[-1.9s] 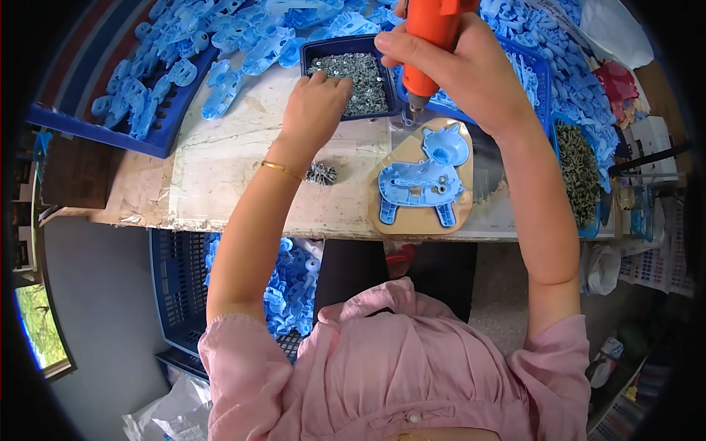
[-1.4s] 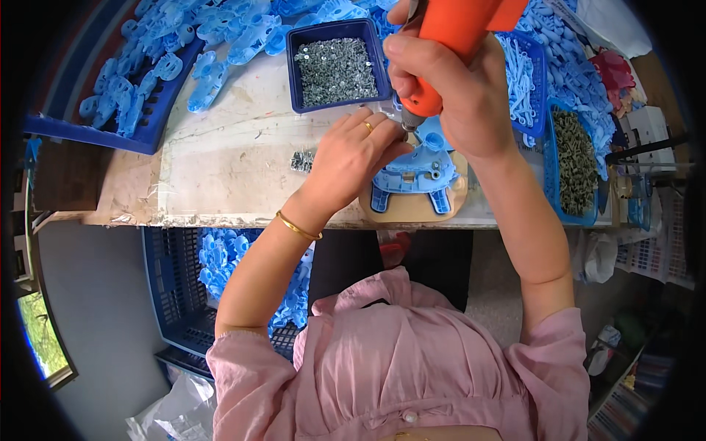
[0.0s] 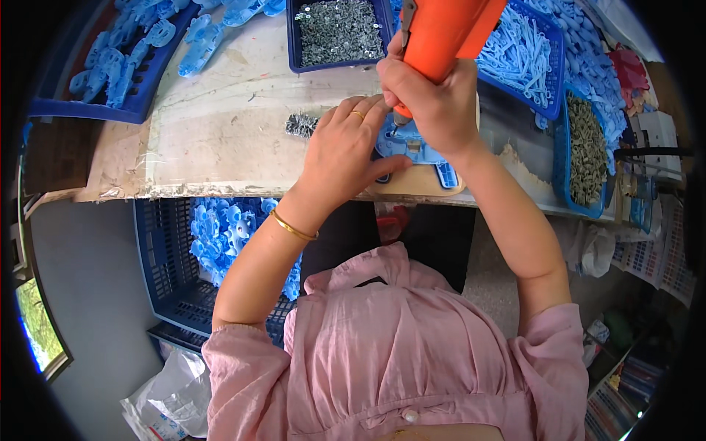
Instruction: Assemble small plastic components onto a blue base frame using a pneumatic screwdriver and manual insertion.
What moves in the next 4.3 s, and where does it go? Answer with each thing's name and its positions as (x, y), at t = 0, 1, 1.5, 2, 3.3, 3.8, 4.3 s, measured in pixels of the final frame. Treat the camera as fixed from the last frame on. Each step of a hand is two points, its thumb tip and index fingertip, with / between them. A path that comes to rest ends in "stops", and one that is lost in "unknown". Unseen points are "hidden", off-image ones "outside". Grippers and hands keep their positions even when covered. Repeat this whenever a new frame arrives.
orange electric screwdriver: (443, 31) outside stops
black pneumatic screwdriver with blue hose: hidden hidden (553, 59) (549, 68) outside stops
blue plastic leg piece: hidden hidden hidden hidden (551, 8) (466, 148) (443, 160)
left hand: (401, 161)/(388, 101) (420, 178)/(427, 155) (428, 169)/(433, 152) (427, 169)/(432, 154) (419, 195)/(445, 159) (449, 186)/(481, 160) (439, 201)/(450, 165)

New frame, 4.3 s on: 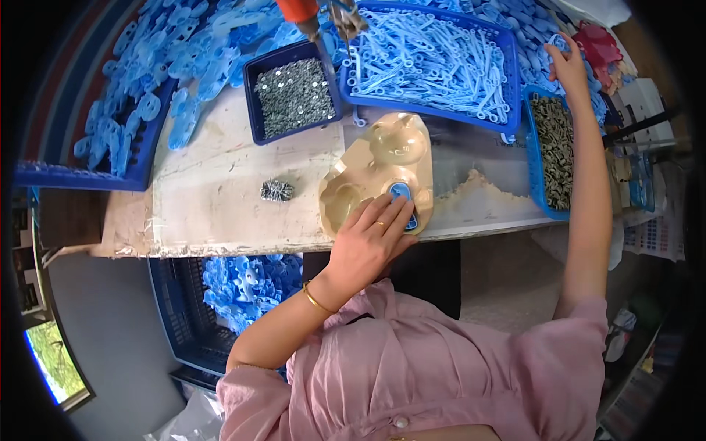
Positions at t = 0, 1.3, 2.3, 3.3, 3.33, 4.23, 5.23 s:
blue animal-shaped base frame: hidden (344, 185) (381, 185) stops
blue plastic leg piece: (403, 202) hidden (406, 217) stops
blue plastic leg piece: (557, 46) (348, 222) stops
thin blue rod with ring end: hidden hidden hidden (437, 153) (428, 168) (358, 196) (376, 229)
left hand: (408, 240)/(410, 205) (313, 227)/(317, 209) (355, 214)/(352, 183) (398, 193)/(393, 157) (404, 190)/(402, 162) (368, 203)/(362, 193) (379, 228)/(373, 223)
right hand: (542, 43)/(553, 32) (374, 198)/(369, 190) (420, 132)/(417, 128) (469, 138)/(452, 135) (457, 156)/(441, 151) (571, 143)/(571, 140) (395, 209)/(392, 215)

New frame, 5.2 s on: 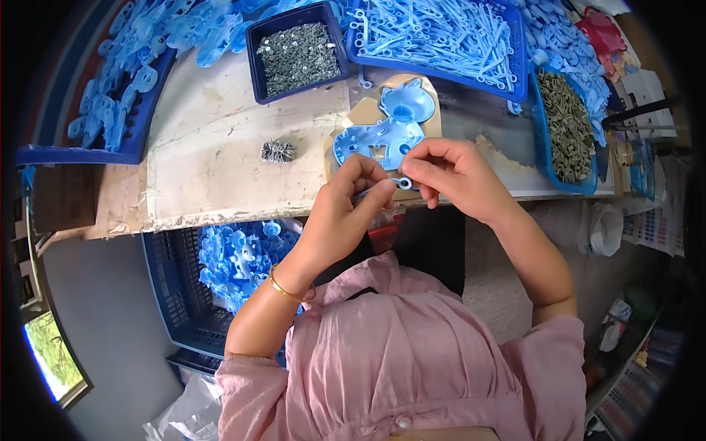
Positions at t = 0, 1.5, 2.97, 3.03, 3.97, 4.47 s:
thin blue rod with ring end: (384, 186) (381, 142) (383, 146) (383, 146) hidden hidden
small metal spring: (404, 176) (405, 145) stops
left hand: (388, 186)/(381, 181) (366, 153)/(358, 131) (309, 88)/(300, 89) (300, 80)/(291, 81) (367, 128)/(350, 123) (376, 138)/(360, 133)
right hand: (404, 166)/(401, 173) (409, 141)/(413, 127) unknown

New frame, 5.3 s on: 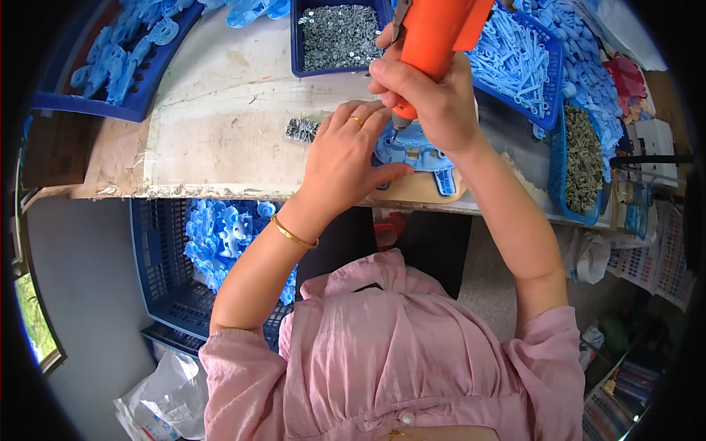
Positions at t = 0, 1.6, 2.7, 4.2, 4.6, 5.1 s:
black pneumatic screwdriver with blue hose: hidden (539, 47) outside stops
blue animal-shaped base frame: (410, 148) (410, 148) (391, 177) hidden hidden hidden
blue plastic leg piece: (445, 182) (445, 182) (387, 249) hidden hidden hidden
blue plastic leg piece: hidden hidden hidden hidden (425, 125) (385, 156)
left hand: (402, 168)/(388, 114) (425, 174)/(432, 156) (352, 227)/(355, 204) (472, 183)/(514, 155) (409, 149)/(438, 130) (376, 192)/(397, 162)

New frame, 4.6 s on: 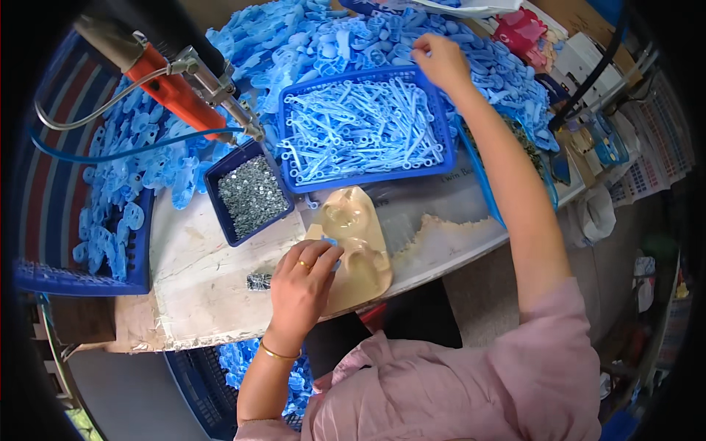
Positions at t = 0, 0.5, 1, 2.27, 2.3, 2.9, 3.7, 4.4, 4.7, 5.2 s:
blue animal-shaped base frame: hidden hidden hidden (300, 270) (314, 265) (336, 257) stops
blue plastic leg piece: (330, 247) (318, 280) (320, 296) stops
blue plastic leg piece: hidden (382, 73) (371, 271) hidden hidden hidden (370, 280) stops
thin blue rod with ring end: hidden hidden hidden hidden hidden hidden hidden (410, 144) (356, 256) (357, 266)
left hand: (329, 270)/(338, 248) (326, 308)/(327, 282) (293, 252)/(286, 233) (288, 315)/(276, 285) (293, 313)/(273, 278) (326, 297)/(301, 256) (321, 298)/(297, 258) (339, 282)/(326, 247) (359, 268)/(358, 250) (352, 274)/(350, 268)
right hand: (408, 56)/(413, 48) (384, 82)/(377, 68) (368, 263)/(360, 246) (344, 290)/(311, 287) (350, 288)/(318, 283) (362, 279)/(342, 271) (363, 182)/(355, 172) (414, 145)/(408, 139) (401, 228)/(392, 218) (497, 128)/(499, 125)

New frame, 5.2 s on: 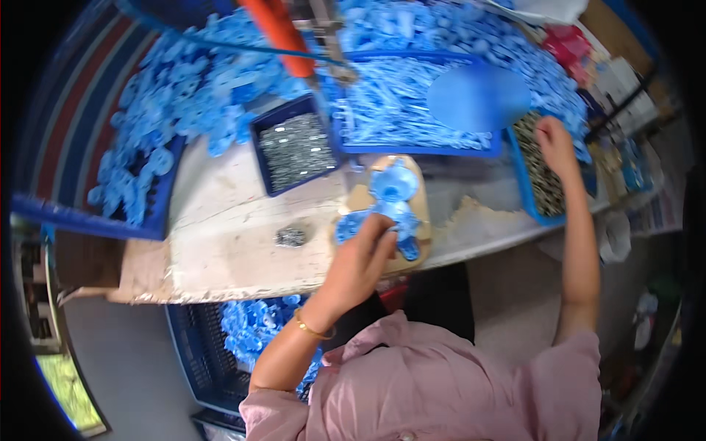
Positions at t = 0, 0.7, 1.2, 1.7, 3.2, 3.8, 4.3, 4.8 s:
orange electric screwdriver: (278, 28) (278, 28) hidden hidden (306, 58) (321, 91) (353, 103) (351, 124)
thin blue rod with ring end: (397, 231) (398, 245) (394, 253) (375, 222) (372, 226) (372, 226) hidden hidden
small metal spring: hidden hidden (403, 251) (395, 223) stops
left hand: (391, 238)/(389, 233) (405, 247)/(391, 239) (401, 257)/(397, 249) (362, 238)/(348, 205) (296, 170)/(287, 171) (325, 176)/(317, 175) (365, 216)/(356, 212) (369, 244)/(342, 203)
right hand: (537, 128)/(538, 126) (412, 225)/(404, 225) (406, 242)/(399, 243) (399, 215)/(396, 199) (271, 56)/(294, 3) (257, 125)/(265, 101) (288, 155)/(290, 129) (304, 190)/(300, 167)

